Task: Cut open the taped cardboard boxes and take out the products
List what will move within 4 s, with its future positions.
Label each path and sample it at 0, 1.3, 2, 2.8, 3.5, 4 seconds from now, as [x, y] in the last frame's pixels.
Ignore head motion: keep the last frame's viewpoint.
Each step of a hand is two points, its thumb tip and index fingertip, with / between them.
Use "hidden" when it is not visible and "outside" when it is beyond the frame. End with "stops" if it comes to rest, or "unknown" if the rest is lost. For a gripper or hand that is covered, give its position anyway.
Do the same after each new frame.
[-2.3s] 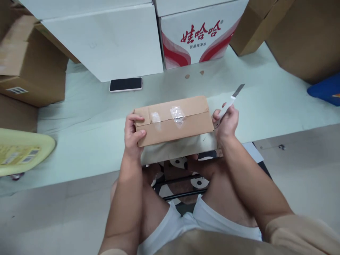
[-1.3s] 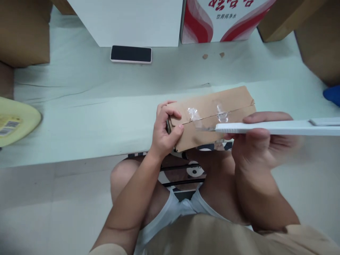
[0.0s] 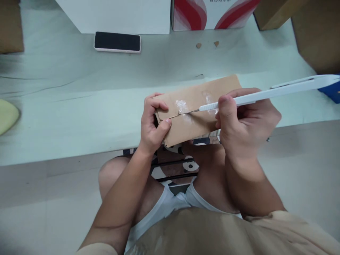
small plain cardboard box: [198, 111] [203, 110] [203, 110] [190, 115] [178, 115] [166, 118]
white utility knife: [266, 94] [322, 96] hidden hidden hidden hidden
teal and white product box: hidden hidden hidden [188, 117] [174, 119] [182, 118]
left hand: [174, 125]/[165, 110] [169, 123]/[155, 99] [151, 99]/[152, 108] [116, 111]/[145, 118] [130, 125]/[145, 118] [134, 122]/[148, 123]
right hand: [222, 94]/[220, 104] outside/[319, 91] [247, 89]/[246, 94] [276, 115]/[239, 112] [179, 116]/[185, 109] [180, 106]/[185, 105]

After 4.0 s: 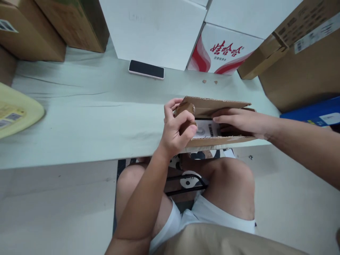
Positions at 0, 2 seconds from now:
small plain cardboard box: [215, 124] [137, 83]
left hand: [194, 125]/[190, 129] [151, 115]/[116, 99]
right hand: [208, 119]/[207, 120] [232, 128]/[229, 121]

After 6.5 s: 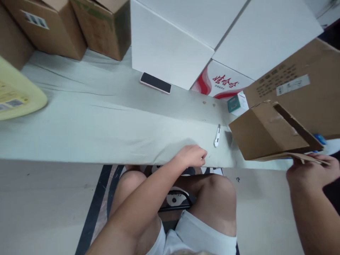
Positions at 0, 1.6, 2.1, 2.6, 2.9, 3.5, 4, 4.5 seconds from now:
white utility knife: [217, 136] [217, 136] [217, 136] [217, 136] [217, 136] [183, 101] [102, 13] [135, 32]
cardboard box with green print: [104, 27] [104, 27] [104, 27] [104, 27] [104, 27] [104, 27] [99, 26] [86, 42]
left hand: [201, 160]/[202, 162] [202, 155]/[202, 157] [204, 152]/[204, 153] [201, 149]/[201, 152] [201, 152]/[201, 154] [189, 150]/[191, 150] [181, 144]/[183, 146] [127, 105]/[129, 103]

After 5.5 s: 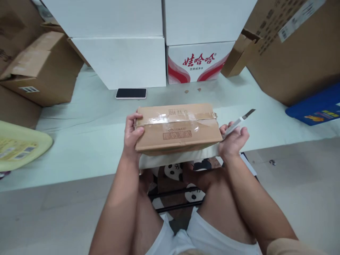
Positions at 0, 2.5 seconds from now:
white utility knife: [236, 124] [218, 136]
left hand: [142, 129]/[138, 118] [148, 133]/[146, 124]
right hand: [237, 123]/[229, 128] [208, 129]/[201, 126]

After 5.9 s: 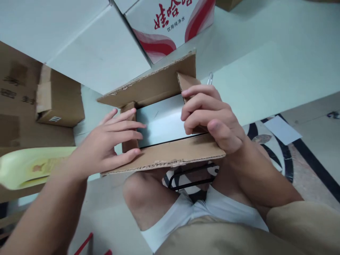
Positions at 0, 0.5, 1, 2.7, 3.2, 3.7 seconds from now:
cardboard box with green print: [162, 120] [159, 111] [159, 102] [139, 115] hidden hidden
light blue product box: [162, 122] [165, 122] hidden hidden hidden [124, 124]
left hand: [134, 156]/[135, 141] [138, 128]/[125, 133] unknown
right hand: [208, 120]/[188, 138] [213, 120]/[191, 138] [222, 120]/[200, 128] [165, 116]/[166, 101] [144, 133]/[140, 134] [167, 120]/[153, 122]

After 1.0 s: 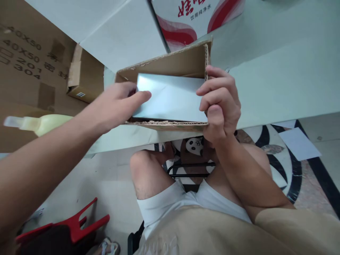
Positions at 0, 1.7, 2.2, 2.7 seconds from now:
cardboard box with green print: [167, 89] [149, 100] hidden hidden
right hand: [214, 105]/[196, 113] [171, 104]/[175, 90] [150, 116]/[147, 117] [171, 105]/[159, 107]

